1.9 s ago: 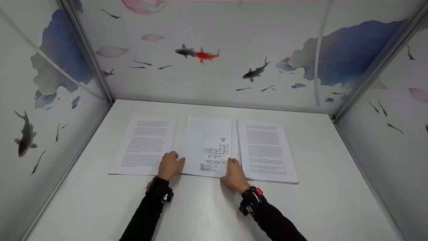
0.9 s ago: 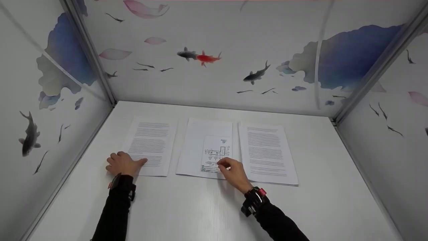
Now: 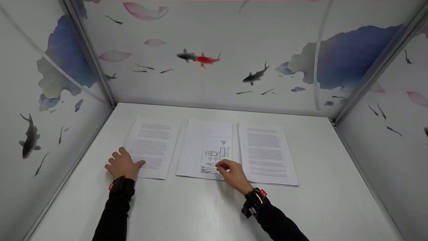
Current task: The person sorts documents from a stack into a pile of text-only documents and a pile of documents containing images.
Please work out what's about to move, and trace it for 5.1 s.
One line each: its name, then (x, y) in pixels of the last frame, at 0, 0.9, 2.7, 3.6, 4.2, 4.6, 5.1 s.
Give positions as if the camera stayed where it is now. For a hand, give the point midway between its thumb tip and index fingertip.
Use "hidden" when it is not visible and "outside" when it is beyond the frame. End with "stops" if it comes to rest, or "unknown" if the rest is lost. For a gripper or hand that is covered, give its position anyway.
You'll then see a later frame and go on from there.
printed text document: (148, 149) (156, 153) hidden (137, 150) (137, 150) (138, 150) (134, 135)

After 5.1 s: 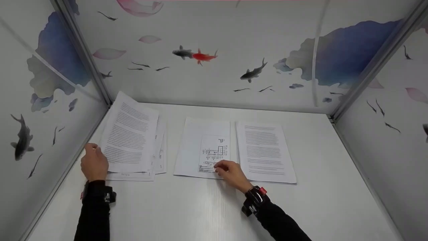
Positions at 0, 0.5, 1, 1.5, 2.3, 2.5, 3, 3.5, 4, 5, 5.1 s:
printed text document: (130, 135) (142, 146) (156, 130) (201, 134) (215, 136) (221, 139) (241, 139) (257, 144) (263, 151) stops
left hand: (102, 148) (120, 160) (139, 147) (179, 146) (198, 153) (204, 153) (222, 154) (238, 165) (243, 166) stops
right hand: (219, 168) (220, 168) (217, 165) (222, 153) (239, 150) (242, 151) (263, 154) (286, 158) (293, 161) (290, 168) (291, 165)

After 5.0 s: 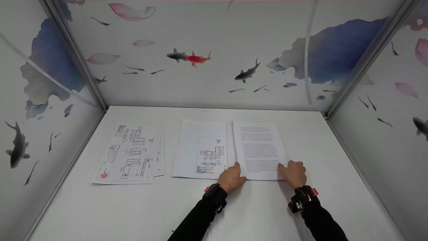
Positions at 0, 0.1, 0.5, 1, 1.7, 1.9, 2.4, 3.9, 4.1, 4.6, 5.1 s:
technical drawing sheets with red stamp: (129, 153) (129, 153) (129, 153) (129, 153) (129, 153) (128, 153) (132, 153) (147, 129) (168, 131) (202, 137) (208, 139)
left hand: (243, 169) (243, 168) (238, 161) (215, 159) (160, 154) (140, 156) (122, 164) (136, 144) (153, 144) (182, 145) (185, 147)
right hand: (287, 165) (287, 162) (273, 157) (253, 155) (243, 154) (241, 155) (221, 165) (209, 166) (212, 154) (222, 144) (228, 142)

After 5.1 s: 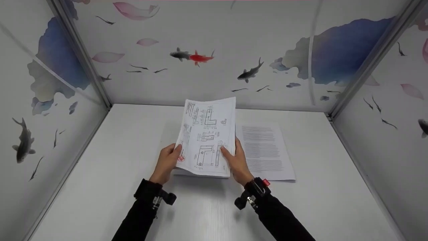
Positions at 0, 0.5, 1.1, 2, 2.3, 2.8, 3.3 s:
technical drawing sheets with red stamp: (207, 137) (204, 135) (200, 132) (202, 139) (203, 140) (205, 147) (204, 147)
left hand: (187, 145) (187, 146) (184, 145) (187, 153) (185, 151) (188, 153) (186, 161)
right hand: (229, 141) (227, 146) (223, 149) (222, 156) (226, 158) (228, 168) (231, 169)

